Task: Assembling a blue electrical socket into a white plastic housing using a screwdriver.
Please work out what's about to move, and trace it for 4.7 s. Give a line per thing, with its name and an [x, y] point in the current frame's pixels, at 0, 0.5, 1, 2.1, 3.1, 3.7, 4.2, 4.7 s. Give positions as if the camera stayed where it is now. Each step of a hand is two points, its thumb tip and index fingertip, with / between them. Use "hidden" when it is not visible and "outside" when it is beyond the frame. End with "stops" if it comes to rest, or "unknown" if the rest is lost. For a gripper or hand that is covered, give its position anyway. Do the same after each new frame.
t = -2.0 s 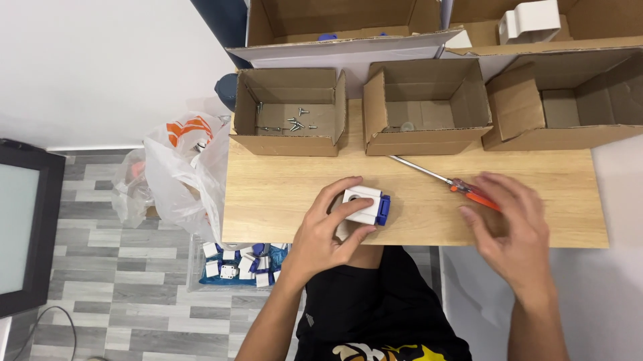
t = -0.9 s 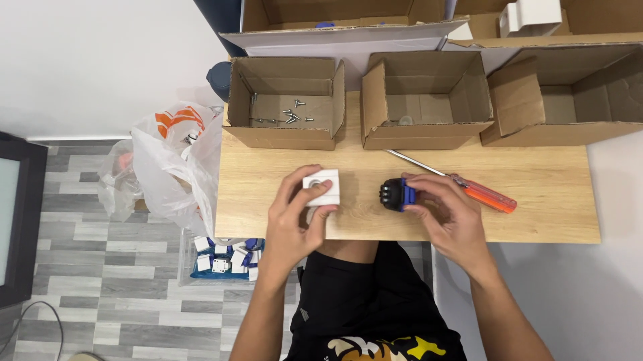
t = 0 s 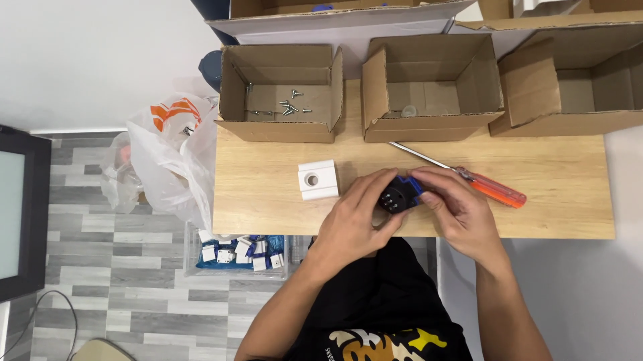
blue electrical socket: [401, 194] [405, 205] stops
black square gasket: hidden hidden hidden hidden [445, 199] [532, 152] [566, 93] [561, 96]
left hand: [403, 213]/[397, 169] [403, 227]/[406, 180] [399, 226]/[403, 181] [410, 230]/[401, 185] [409, 225]/[399, 180] stops
right hand: [422, 194]/[413, 175] [418, 193]/[411, 180] [417, 191]/[408, 182] [422, 197]/[418, 197] [470, 182]/[477, 172] [563, 175]/[574, 179] [614, 118]/[622, 107] [554, 134]/[577, 124]

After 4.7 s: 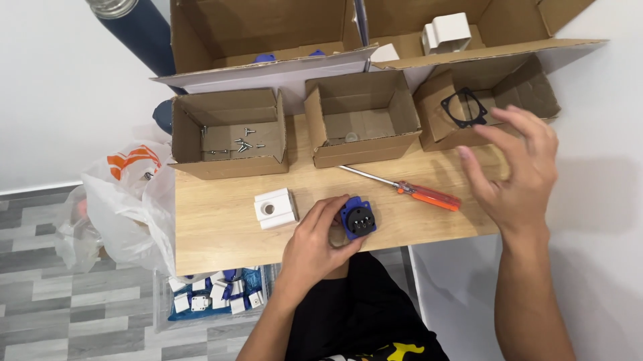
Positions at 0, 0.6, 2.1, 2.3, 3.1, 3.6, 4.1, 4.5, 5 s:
orange-handled screwdriver: [400, 187] [400, 187] [474, 216] [468, 221] [464, 238] [461, 237] [460, 235] [459, 241] [458, 241]
left hand: [364, 237]/[349, 198] [363, 238]/[349, 198] [367, 239]/[349, 190] [360, 230]/[350, 194] [356, 229]/[357, 202] [356, 230]/[357, 204] stops
right hand: [462, 144]/[474, 134] [464, 147]/[479, 113] [527, 227]/[536, 219] [522, 232]/[531, 222] [517, 249]/[529, 233] [516, 246]/[525, 232] [511, 236]/[512, 228] [510, 240]/[507, 246] [515, 246]/[507, 246]

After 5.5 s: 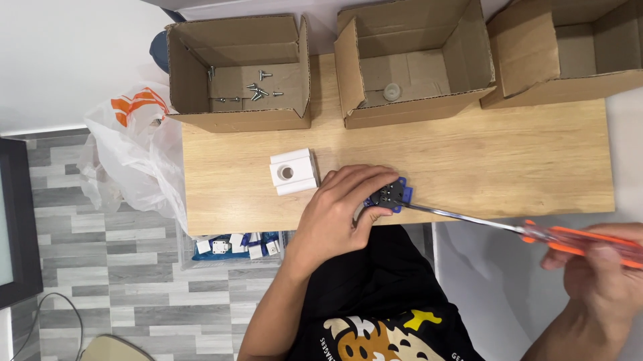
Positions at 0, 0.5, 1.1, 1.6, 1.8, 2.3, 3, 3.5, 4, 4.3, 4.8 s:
orange-handled screwdriver: [523, 231] [513, 223] [506, 222] [523, 230] [520, 223] [512, 221] [510, 220] [507, 220] [506, 220] [509, 222] [534, 214]
right hand: [600, 244]/[567, 245] [587, 243]/[556, 232] [576, 242]/[569, 233] [590, 248]/[562, 235] [588, 248]/[559, 231] [579, 246]/[565, 230] [570, 241]/[577, 226] [570, 238]/[573, 230] [569, 241]/[572, 230] [574, 245]/[547, 232] [599, 234]/[592, 221]

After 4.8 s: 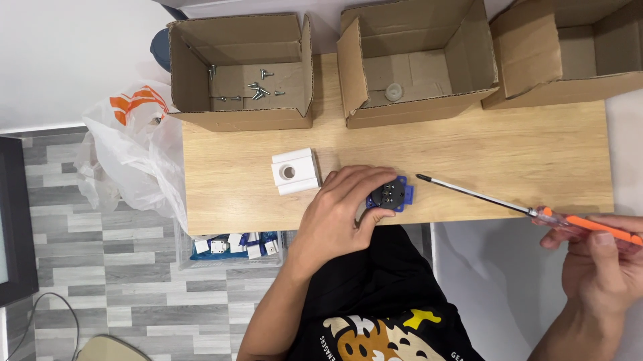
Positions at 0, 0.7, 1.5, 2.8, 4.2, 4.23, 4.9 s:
orange-handled screwdriver: [532, 213] [502, 184] [457, 165] stops
left hand: [396, 209]/[394, 175] [395, 214]/[390, 179] [387, 207]/[391, 172] [380, 215]/[382, 154] [364, 215]/[381, 161] [365, 215]/[381, 162] [367, 215]/[389, 165]
right hand: [597, 233]/[590, 220] [550, 208]/[569, 201] [468, 196]/[497, 184] [384, 206]/[401, 173] [382, 218]/[397, 181] [383, 218]/[398, 181] [385, 223]/[404, 181]

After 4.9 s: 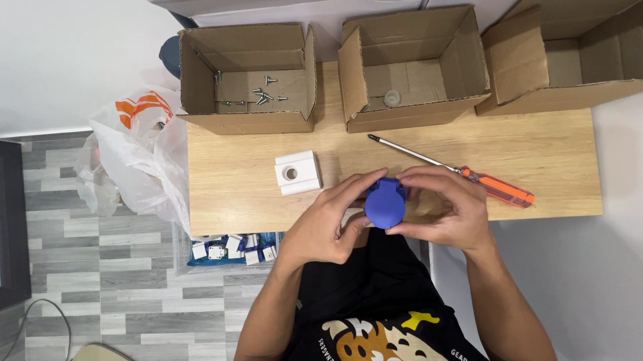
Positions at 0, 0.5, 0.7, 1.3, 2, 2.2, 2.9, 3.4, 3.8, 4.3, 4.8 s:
left hand: [366, 217]/[387, 168] [375, 221]/[398, 176] [372, 224]/[397, 181] [371, 229]/[394, 188] [372, 225]/[389, 178] [373, 224]/[388, 181] [373, 227]/[388, 188] [373, 225]/[387, 183] [373, 224]/[384, 183] [373, 223]/[381, 179] [372, 222]/[375, 174]
right hand: [383, 225]/[401, 184] [408, 218]/[414, 181] [415, 213]/[417, 181] [427, 202]/[425, 180] [428, 183]/[424, 172] [428, 180]/[423, 169] [426, 181]/[422, 171] [423, 184]/[420, 169] [421, 183]/[419, 169] [412, 200]/[408, 183] [393, 230]/[404, 193]

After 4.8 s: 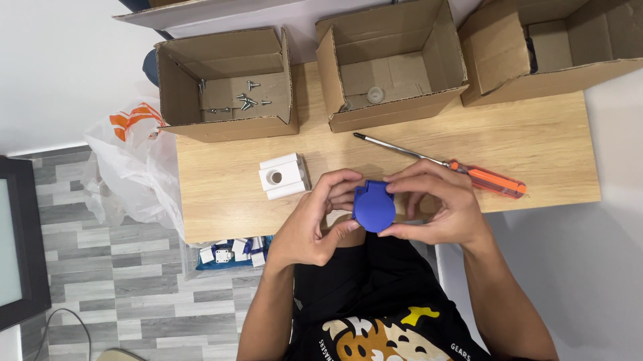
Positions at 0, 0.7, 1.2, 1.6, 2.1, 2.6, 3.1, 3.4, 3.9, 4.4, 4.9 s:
blue electrical socket: [374, 207] [368, 199] [365, 204] [361, 204] [367, 197] [372, 198] [374, 206] [375, 208] [272, 15] hidden hidden
left hand: [359, 222]/[359, 174] [369, 225]/[359, 169] [371, 224]/[370, 178] [366, 223]/[365, 178] [368, 222]/[356, 168] [366, 218]/[365, 180] [366, 216]/[368, 195] [383, 243]/[371, 187] [318, 70]/outside outside [296, 216]/[262, 155]
right hand: [379, 230]/[388, 192] [380, 221]/[379, 182] [380, 219]/[377, 186] [378, 220]/[371, 182] [386, 216]/[377, 170] [389, 206]/[382, 177] [383, 224]/[385, 180] [382, 223]/[384, 183] [378, 229]/[375, 182] [381, 223]/[370, 196] [362, 212]/[354, 185]

